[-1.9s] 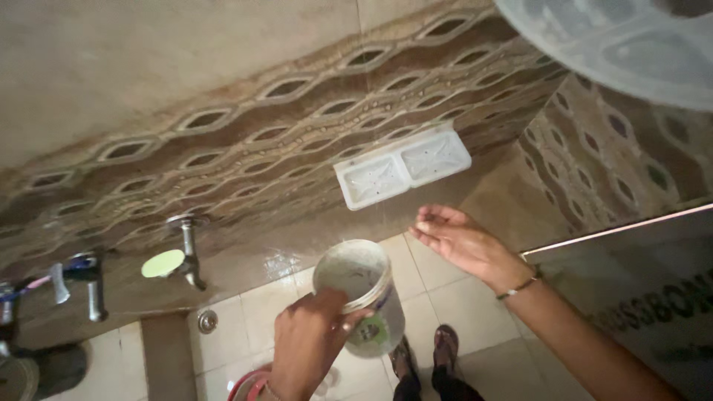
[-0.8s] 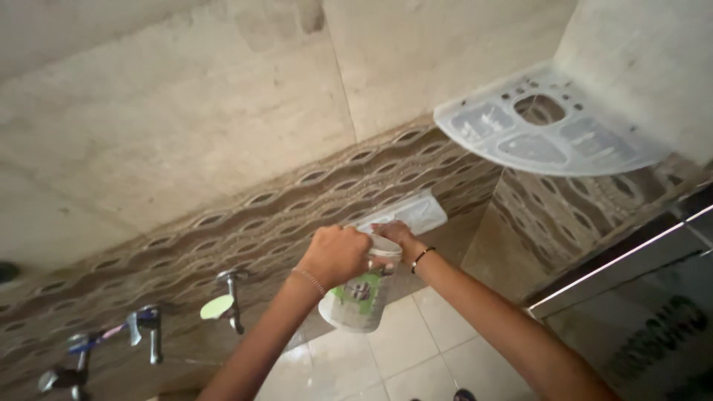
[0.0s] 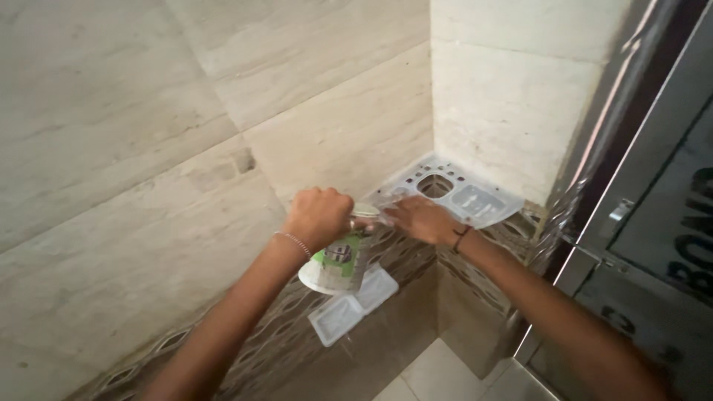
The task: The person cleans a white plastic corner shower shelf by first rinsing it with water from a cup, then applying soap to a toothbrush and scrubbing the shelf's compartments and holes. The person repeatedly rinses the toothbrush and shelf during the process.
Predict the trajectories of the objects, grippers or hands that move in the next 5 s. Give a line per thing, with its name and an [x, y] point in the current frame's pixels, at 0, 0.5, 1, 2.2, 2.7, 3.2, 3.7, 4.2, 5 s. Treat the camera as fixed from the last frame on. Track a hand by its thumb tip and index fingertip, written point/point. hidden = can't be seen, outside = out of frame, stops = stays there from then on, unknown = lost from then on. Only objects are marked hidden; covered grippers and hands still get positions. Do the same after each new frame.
white plastic cup with green label: [339, 255] [378, 283] [421, 262] [340, 267] [423, 269] [437, 316] [454, 298] [488, 281] [332, 378]
left hand: [372, 228]/[337, 217] [423, 256]/[397, 240] [464, 227]/[421, 219] [377, 237]/[351, 227] [414, 266]/[395, 258] [370, 319]/[383, 313] [405, 292]/[417, 284] [377, 238]/[388, 229] outside/[301, 397]
right hand: [395, 226]/[389, 212] [469, 223]/[468, 199] [481, 233]/[475, 208] [433, 239]/[426, 216] [452, 276]/[445, 259] [480, 292]/[448, 297] [482, 277]/[483, 263] [524, 264]/[501, 269] [347, 342]/[337, 354]

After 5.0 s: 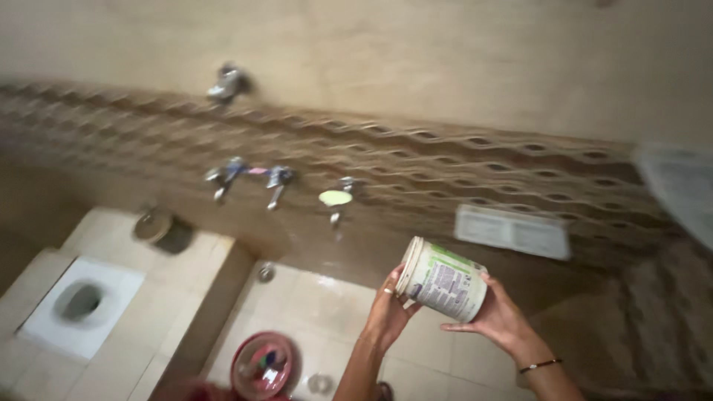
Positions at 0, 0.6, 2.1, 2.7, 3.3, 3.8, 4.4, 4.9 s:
white plastic cup with green label: [442, 280] [270, 268] [273, 226] [271, 218] stops
chrome tap lever handle: [275, 177] [275, 177] [275, 177] [278, 164] [267, 160] [272, 161] [276, 165] [277, 165]
left hand: [393, 271]/[408, 263] [275, 278]/[267, 285] [288, 240]/[275, 236] [287, 232]/[276, 237] [284, 229]/[274, 236] stops
right hand: [485, 274]/[461, 268] [279, 210]/[293, 196] [307, 217]/[305, 218] [303, 180]/[302, 165] [291, 172]/[291, 163] [293, 174]/[295, 165] stops

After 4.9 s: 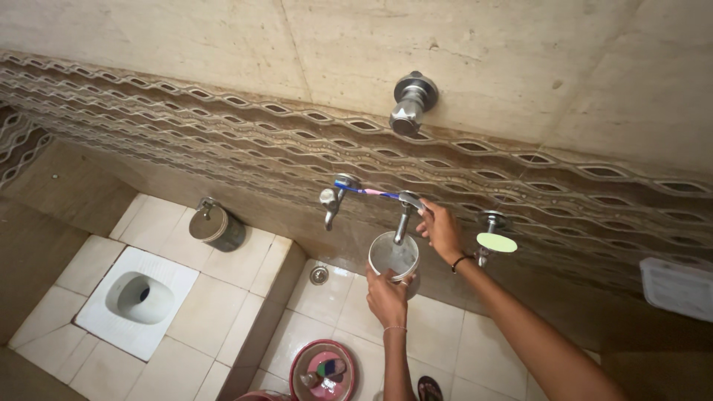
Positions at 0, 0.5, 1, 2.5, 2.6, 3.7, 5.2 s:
white plastic cup with green label: [394, 260] [393, 261] [393, 262] [390, 264] [389, 264] [389, 283] outside
left hand: [412, 276]/[394, 279] [411, 278]/[394, 278] [410, 276]/[395, 280] [404, 282]/[389, 280] [403, 283]/[390, 283] [401, 303]/[388, 306] outside
right hand: [422, 212]/[420, 199] [420, 212]/[418, 199] [418, 212]/[418, 198] [415, 217]/[418, 198] [418, 223]/[417, 201] [399, 235]/[410, 205] outside

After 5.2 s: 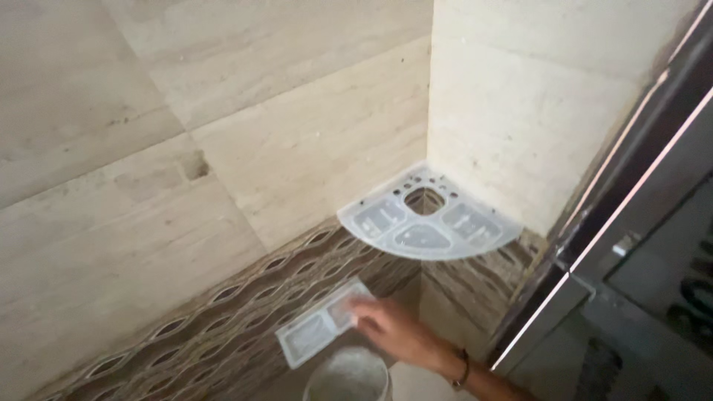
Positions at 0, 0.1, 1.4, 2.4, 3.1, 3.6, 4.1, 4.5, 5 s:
white plastic cup with green label: [349, 381] [356, 344] [384, 302] [344, 284] [411, 275] [400, 297] [374, 322] [398, 351] [449, 294]
left hand: outside/[327, 399] [360, 376]/[325, 367] [408, 311]/[364, 298] [362, 251]/[320, 257] [431, 274]/[385, 268] [424, 277]/[381, 274] [392, 311]/[349, 307] [414, 354]/[376, 343] [466, 315]/[433, 306]
right hand: [358, 325]/[346, 313] [360, 265]/[356, 237] [458, 261]/[461, 223] [416, 229]/[419, 195] [442, 236]/[441, 204] [428, 261]/[414, 226] [407, 250]/[386, 225] [450, 293]/[435, 284] [487, 217]/[463, 208]

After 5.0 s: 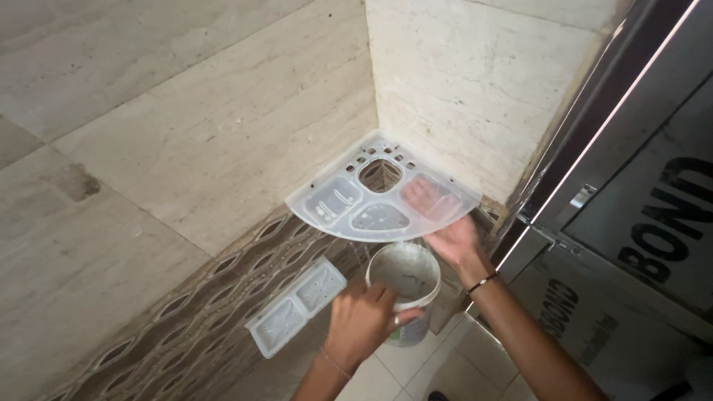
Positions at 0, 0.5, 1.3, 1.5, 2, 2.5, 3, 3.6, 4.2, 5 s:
white plastic cup with green label: [403, 292] [380, 352] [354, 358] [344, 311] [291, 377] [298, 305] [305, 318] [327, 366] [362, 333] [354, 336]
left hand: [420, 315]/[387, 305] [397, 345]/[377, 335] [370, 357]/[344, 348] [362, 316]/[334, 314] [308, 378]/[279, 363] [310, 329]/[279, 325] [325, 309]/[295, 304] [340, 351]/[313, 345] [370, 339]/[351, 331] [363, 337]/[337, 336]
right hand: [447, 195]/[423, 185] [444, 189]/[413, 182] [411, 213]/[368, 213] [398, 211]/[360, 207] [340, 206]/[304, 216] [363, 199]/[334, 196] [374, 199]/[349, 196] [414, 173]/[389, 159] [417, 163]/[393, 151] [442, 194]/[412, 185]

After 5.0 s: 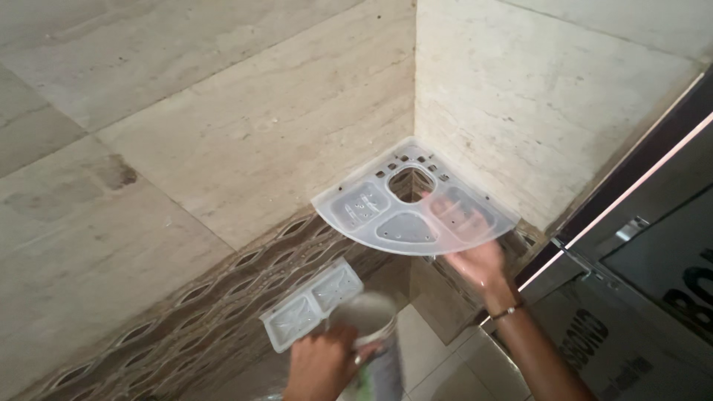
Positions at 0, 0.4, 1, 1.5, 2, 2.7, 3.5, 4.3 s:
white plastic cup with green label: [369, 348] [368, 328] [324, 371] [358, 352] [350, 354] [388, 357] [294, 209] [253, 319]
left hand: [378, 351]/[351, 344] [385, 336]/[363, 326] [336, 391]/[319, 359] [369, 364]/[337, 354] [365, 366]/[330, 359] [369, 295]/[360, 302] [275, 227]/[302, 216] [248, 334]/[272, 323]
right hand: [477, 212]/[446, 199] [458, 210]/[441, 201] [454, 265]/[448, 262] [440, 197]/[438, 192] [440, 194]/[438, 192] [377, 244]/[366, 226] [426, 241]/[422, 210] [407, 266]/[387, 234]

